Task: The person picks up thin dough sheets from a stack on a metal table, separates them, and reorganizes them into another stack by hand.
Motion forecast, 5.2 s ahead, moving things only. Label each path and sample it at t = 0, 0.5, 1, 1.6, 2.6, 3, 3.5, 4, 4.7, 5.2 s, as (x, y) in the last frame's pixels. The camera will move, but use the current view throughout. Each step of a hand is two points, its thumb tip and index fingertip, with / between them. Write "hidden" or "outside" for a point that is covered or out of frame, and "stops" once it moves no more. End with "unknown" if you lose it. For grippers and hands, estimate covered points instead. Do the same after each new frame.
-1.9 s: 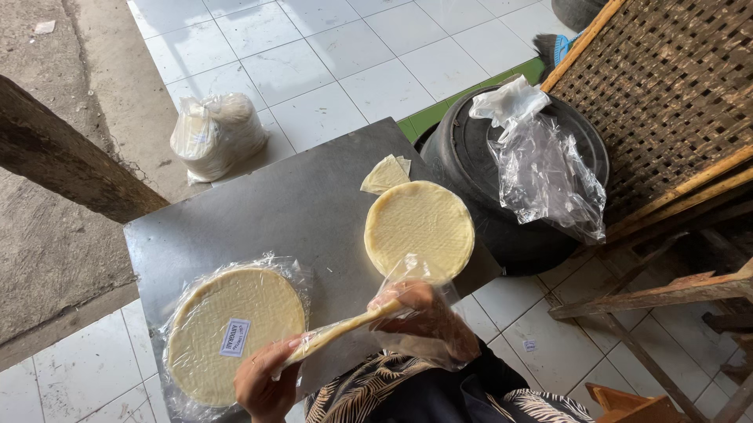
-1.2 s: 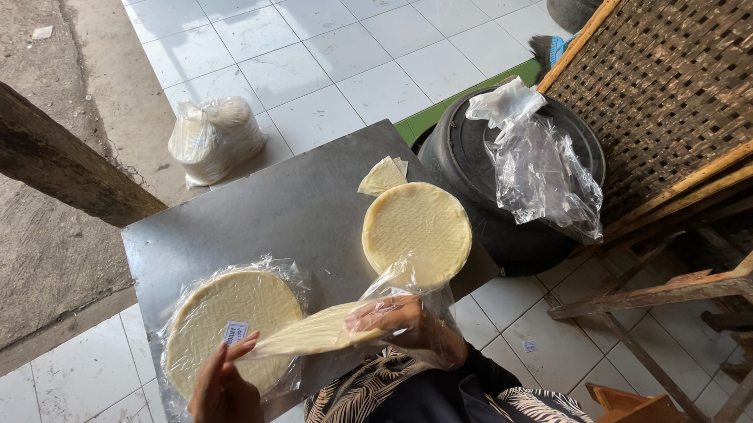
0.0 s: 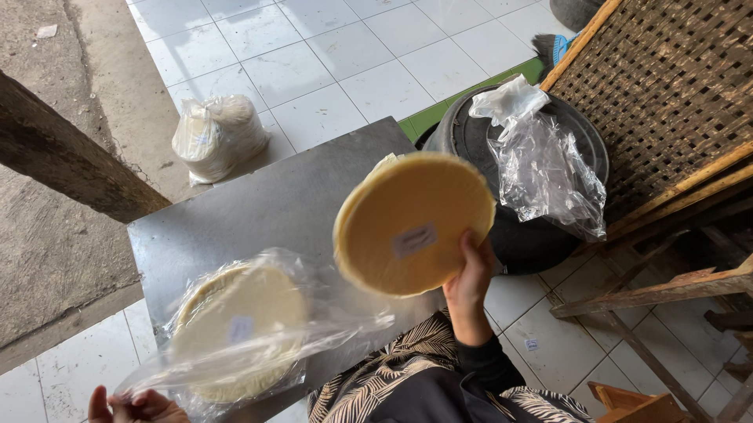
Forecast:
stack of round dough sheets: (412, 224) (443, 221) (432, 233) (385, 266) (350, 218) (352, 223) (372, 225) (353, 215) (334, 203) (313, 196)
clear plastic bag: (259, 329) (260, 300) (251, 304) (220, 300) stops
small white paper label: (414, 241) (438, 216) (423, 238) (386, 284) (366, 228) (425, 225) (494, 221) (559, 218) hidden hidden
left hand: (105, 396)/(94, 392) (166, 371)/(157, 357) (171, 386)/(167, 381) (256, 271)/(242, 215) (334, 236)/(331, 219) (353, 244)/(349, 222) (371, 246)/(370, 238) (315, 213)/(328, 210) (302, 210)/(318, 203) (278, 202)/(300, 188)
right hand: (469, 238)/(466, 219) (489, 225)/(484, 208) (482, 235)/(475, 216) (441, 260)/(435, 238) (352, 250)/(373, 208) (366, 245)/(383, 209) (400, 240)/(394, 225) (555, 215)/(560, 207) (367, 225)/(362, 210) (306, 233)/(302, 211)

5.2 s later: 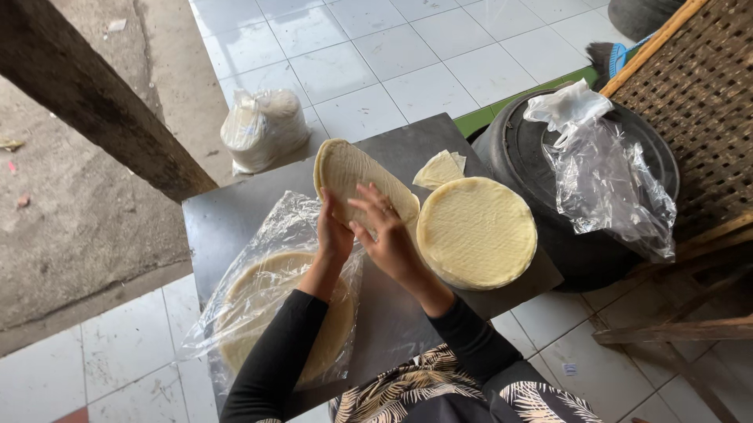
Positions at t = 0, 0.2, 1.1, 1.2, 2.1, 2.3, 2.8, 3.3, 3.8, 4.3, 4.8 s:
single thin dough sheet: hidden hidden hidden hidden hidden (380, 195) (372, 197) (371, 195) (375, 186) (375, 188) (463, 190)
left hand: (323, 193)/(343, 181) (323, 193)/(343, 182) (348, 200)/(355, 197) (349, 200)/(355, 197) (366, 207)/(370, 199) (362, 207)/(366, 201) (348, 201)/(360, 197) (346, 204)/(358, 198) (354, 207)/(373, 198) (353, 205)/(378, 197) (325, 195)/(349, 184)
right hand: (351, 223)/(350, 202) (351, 214)/(350, 192) (371, 201)/(366, 183) (371, 201)/(366, 184) (376, 203)/(375, 198) (390, 193)/(384, 196) (365, 206)/(362, 205) (359, 207)/(355, 202) (369, 205)/(366, 176) (385, 198)/(376, 185) (521, 174)/(499, 159)

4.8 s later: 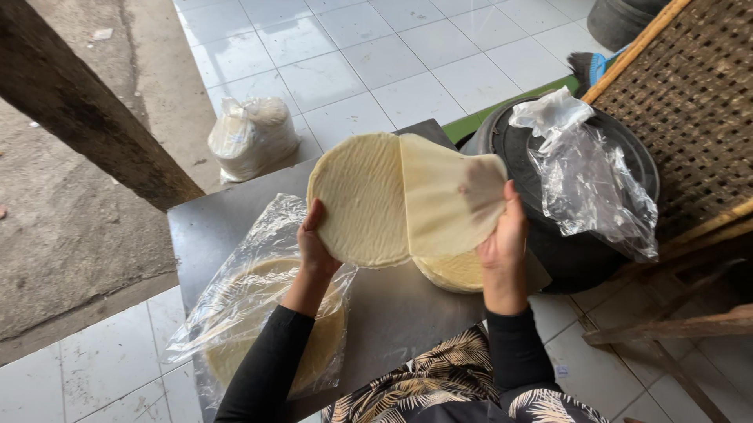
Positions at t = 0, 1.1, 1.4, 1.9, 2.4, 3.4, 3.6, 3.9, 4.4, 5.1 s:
stack of round dough sheets: (362, 201) (347, 200) (348, 202) (352, 206) (354, 207) (351, 206) stops
single thin dough sheet: (453, 197) (560, 198) (479, 224) (469, 234) (467, 233) (521, 208) (549, 180) (553, 158) (493, 214) (466, 236)
left hand: (317, 202)/(341, 190) (294, 203)/(313, 188) (297, 207)/(315, 194) (301, 208)/(320, 196) (304, 207)/(322, 195) (302, 208)/(319, 194) stops
right hand: (510, 182)/(488, 167) (611, 168)/(580, 156) (530, 181)/(509, 186) (496, 209)/(495, 192) (502, 215)/(510, 190) (539, 162)/(540, 129) (561, 144)/(565, 139) (607, 103)/(601, 107) (506, 178)/(504, 166) (494, 197)/(494, 189)

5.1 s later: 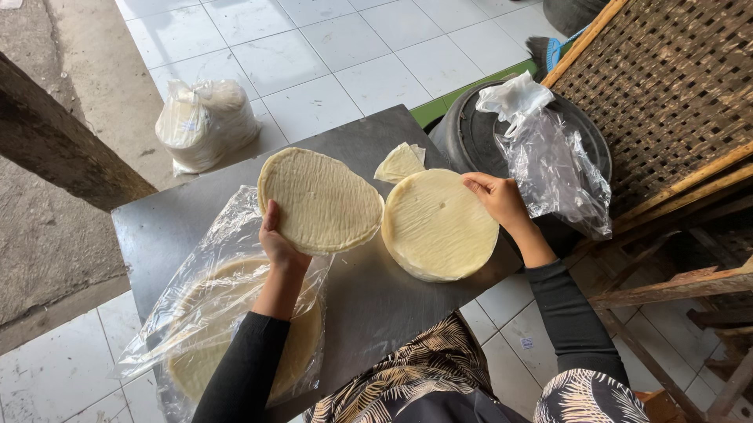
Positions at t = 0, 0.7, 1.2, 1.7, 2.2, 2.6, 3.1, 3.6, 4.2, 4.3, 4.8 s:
stack of round dough sheets: (320, 201) (322, 197) (301, 187) (306, 183) (307, 182) (309, 183) (309, 180) (301, 194) (298, 186) (307, 182) (339, 174)
left hand: (271, 203)/(286, 188) (263, 204)/(284, 184) (259, 203)/(283, 184) (280, 204)/(306, 190) (283, 205)/(307, 191) (292, 205)/(311, 192) (285, 203)/(312, 195) (257, 204)/(278, 185) (227, 202)/(257, 178) (223, 206)/(270, 180) (317, 206)/(335, 201)
right hand: (466, 184)/(466, 176) (390, 210)/(389, 201) (287, 209)/(287, 198) (300, 203)/(305, 199) (304, 203)/(304, 198) (304, 204)/(301, 198) (299, 209)/(303, 199) (315, 193)/(311, 188) (358, 173)/(358, 149) (360, 167)/(358, 147) (363, 167)/(364, 150)

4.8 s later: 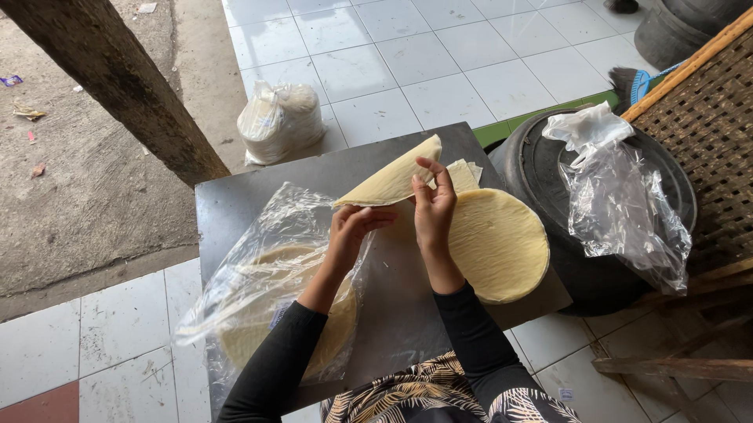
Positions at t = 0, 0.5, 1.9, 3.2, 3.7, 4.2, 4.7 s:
stack of round dough sheets: (391, 180) (378, 193) (371, 195) stops
left hand: (365, 208)/(383, 205) (375, 214)/(384, 216) (378, 219)/(383, 224) (377, 217)/(385, 224) (374, 215)/(382, 227) (373, 215)/(380, 223) (378, 213)/(368, 206)
right hand: (416, 176)/(418, 159) (391, 202)/(391, 189) (382, 209)/(385, 211) (382, 210)/(381, 211) (381, 210)/(379, 211) (378, 212)/(375, 203) (389, 190)/(376, 194)

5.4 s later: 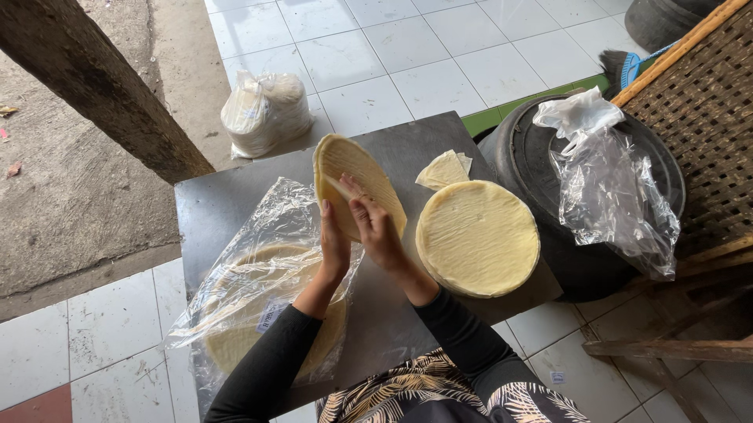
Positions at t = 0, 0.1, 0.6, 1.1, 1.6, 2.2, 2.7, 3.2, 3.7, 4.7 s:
stack of round dough sheets: (356, 188) (352, 186) (361, 198) (350, 191) (354, 197) (358, 196) (359, 196) (342, 180) (360, 185) (349, 186)
single thin dough sheet: (361, 193) (360, 192) (438, 198) (588, 187) (468, 237) (474, 234) stops
left hand: (323, 207)/(340, 190) (318, 203)/(334, 187) (313, 196)/(337, 184) (297, 195)/(318, 179) (301, 195)/(323, 180) (305, 196)/(327, 182) (304, 194)/(326, 182) (304, 197)/(326, 185) (344, 199)/(348, 179) (340, 200)/(341, 204)
right hand: (355, 203)/(344, 184) (370, 191)/(356, 194) (492, 169)/(468, 157) (642, 154)/(600, 149) (507, 204)/(498, 209) (520, 217)/(523, 206) (508, 216)/(528, 187) (338, 210)/(335, 193) (350, 209)/(360, 199) (354, 220)/(359, 201)

